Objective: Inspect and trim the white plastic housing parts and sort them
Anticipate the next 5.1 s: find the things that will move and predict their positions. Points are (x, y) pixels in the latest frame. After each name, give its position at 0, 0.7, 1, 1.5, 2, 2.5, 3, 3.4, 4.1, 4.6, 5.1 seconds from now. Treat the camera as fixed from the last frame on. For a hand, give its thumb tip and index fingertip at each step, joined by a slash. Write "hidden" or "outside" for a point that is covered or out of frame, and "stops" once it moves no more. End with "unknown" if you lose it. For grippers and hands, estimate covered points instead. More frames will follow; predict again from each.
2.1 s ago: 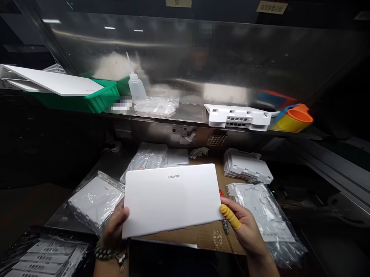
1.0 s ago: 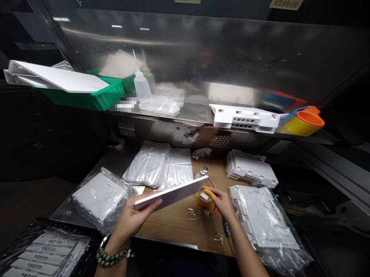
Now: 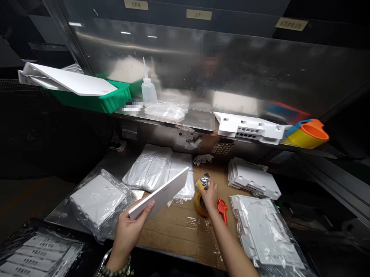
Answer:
white plastic housing panel: (160, 194) (165, 193) (164, 194) (164, 194) (166, 195) (171, 198) (174, 198) (175, 199) (174, 199) (173, 203) (169, 201)
small white wiping cloth: hidden hidden hidden (206, 178) (194, 186) (171, 211) (187, 197) (180, 207) (217, 167) (188, 194) (166, 210)
left hand: (154, 201)/(151, 196) (159, 199)/(157, 195) (158, 202)/(155, 196) (157, 208)/(160, 198) (159, 215)/(162, 203) (165, 218)/(173, 208) (165, 220)/(174, 210) (166, 217)/(175, 210) (164, 212)/(166, 202) (165, 211)/(167, 202) (163, 216)/(170, 204)
right hand: (202, 185)/(207, 181) (204, 187)/(206, 180) (209, 185)/(210, 177) (211, 184)/(204, 179) (198, 192)/(196, 186) (184, 209)/(179, 206) (193, 201)/(188, 198) (192, 205)/(185, 202) (220, 171)/(219, 170) (193, 203)/(187, 192) (174, 217)/(168, 213)

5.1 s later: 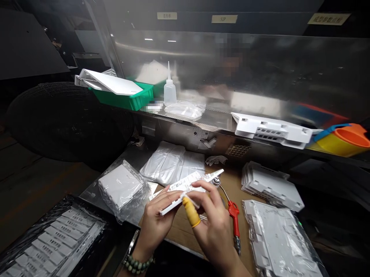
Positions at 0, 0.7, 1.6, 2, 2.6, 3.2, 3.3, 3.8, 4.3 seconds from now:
white plastic housing panel: (186, 189) (192, 190) (185, 187) (184, 187) (164, 189) (160, 199) (161, 201) (172, 221) (178, 219)
small white wiping cloth: (184, 196) (207, 185) (175, 223) (177, 222) (229, 194) (216, 194) (218, 192) (220, 181) (205, 193)
left hand: (179, 203)/(187, 192) (180, 202)/(180, 190) (170, 173)/(168, 164) (167, 175)/(165, 165) (130, 181)/(147, 168) (124, 187)/(142, 173) (125, 188)/(143, 173) (139, 206)/(145, 197) (178, 209)/(175, 188)
right hand: (191, 203)/(186, 198) (210, 191)/(207, 187) (181, 227)/(175, 223) (180, 227)/(176, 226) (232, 204)/(229, 197) (223, 199)/(217, 196) (225, 197)/(219, 194) (227, 186)/(222, 182) (213, 202)/(210, 196)

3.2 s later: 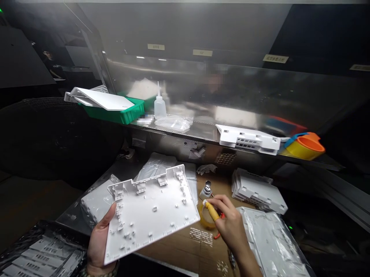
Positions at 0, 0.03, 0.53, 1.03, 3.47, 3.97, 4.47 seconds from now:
white plastic housing panel: (150, 212) (151, 215) (163, 235) (168, 232) outside outside hidden
small white wiping cloth: (205, 202) (207, 200) (208, 190) (194, 203) (210, 214) stops
red air blow gun: (222, 224) (222, 224) (222, 224) hidden outside outside (225, 216)
left hand: (112, 203)/(132, 186) (113, 203)/(133, 187) (128, 222)/(134, 212) (168, 221)/(166, 199) outside outside unknown
right hand: (212, 207)/(206, 204) (214, 205)/(208, 202) (214, 194)/(210, 190) (202, 211)/(198, 205) outside outside (229, 216)/(236, 215)

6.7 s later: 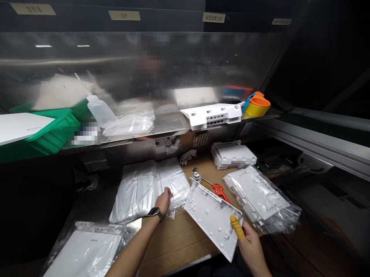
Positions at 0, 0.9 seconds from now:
white plastic housing panel: (213, 219) (192, 198)
left hand: (174, 197)/(172, 193) (172, 184)/(171, 182)
right hand: (231, 220)/(226, 213) (197, 208)/(198, 199)

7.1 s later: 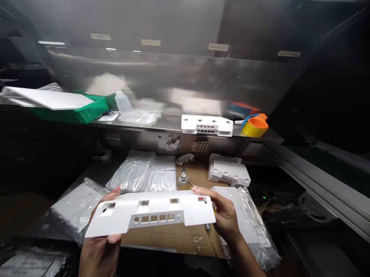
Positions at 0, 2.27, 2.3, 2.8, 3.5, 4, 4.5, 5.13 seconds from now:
white plastic housing panel: (151, 212) (114, 219) (115, 218) (112, 217) (109, 214) (101, 213) (98, 217) (99, 219)
small white wiping cloth: hidden (157, 194) (156, 194) (156, 194) (145, 205) (105, 214) (130, 204) (122, 216)
right hand: (200, 204)/(197, 193) (162, 202)/(159, 193) (161, 201)/(158, 193) (158, 199)/(157, 196) (145, 213)/(146, 208) (107, 221)/(102, 217) (131, 211)/(128, 208) (128, 219)/(126, 214)

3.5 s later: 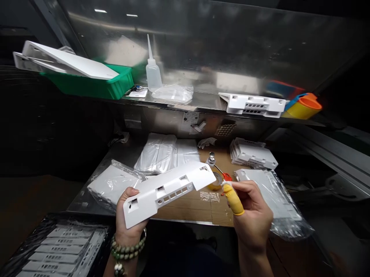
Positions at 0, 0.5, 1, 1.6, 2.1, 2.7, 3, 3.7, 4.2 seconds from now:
white plastic housing panel: (168, 192) (167, 191) (166, 194) (169, 197) (167, 197) (169, 194) (174, 192) (178, 193) (177, 187)
small white wiping cloth: (224, 184) (186, 191) (205, 182) (201, 194) (143, 230) (163, 242) (230, 191) (234, 183) (236, 178)
left hand: (141, 192)/(153, 179) (140, 197)/(145, 181) (141, 201)/(144, 183) (144, 200)/(152, 182) (149, 202)/(157, 190) (150, 189)/(157, 184) (140, 179)/(153, 177) (118, 189)/(154, 175) (164, 195)/(165, 187)
right hand: (226, 191)/(229, 186) (189, 198)/(187, 195) (207, 189)/(208, 186) (207, 196)/(208, 192) (156, 233)/(149, 230) (167, 242)/(166, 240) (229, 193)/(232, 184) (220, 180)/(216, 173) (237, 176)/(234, 176)

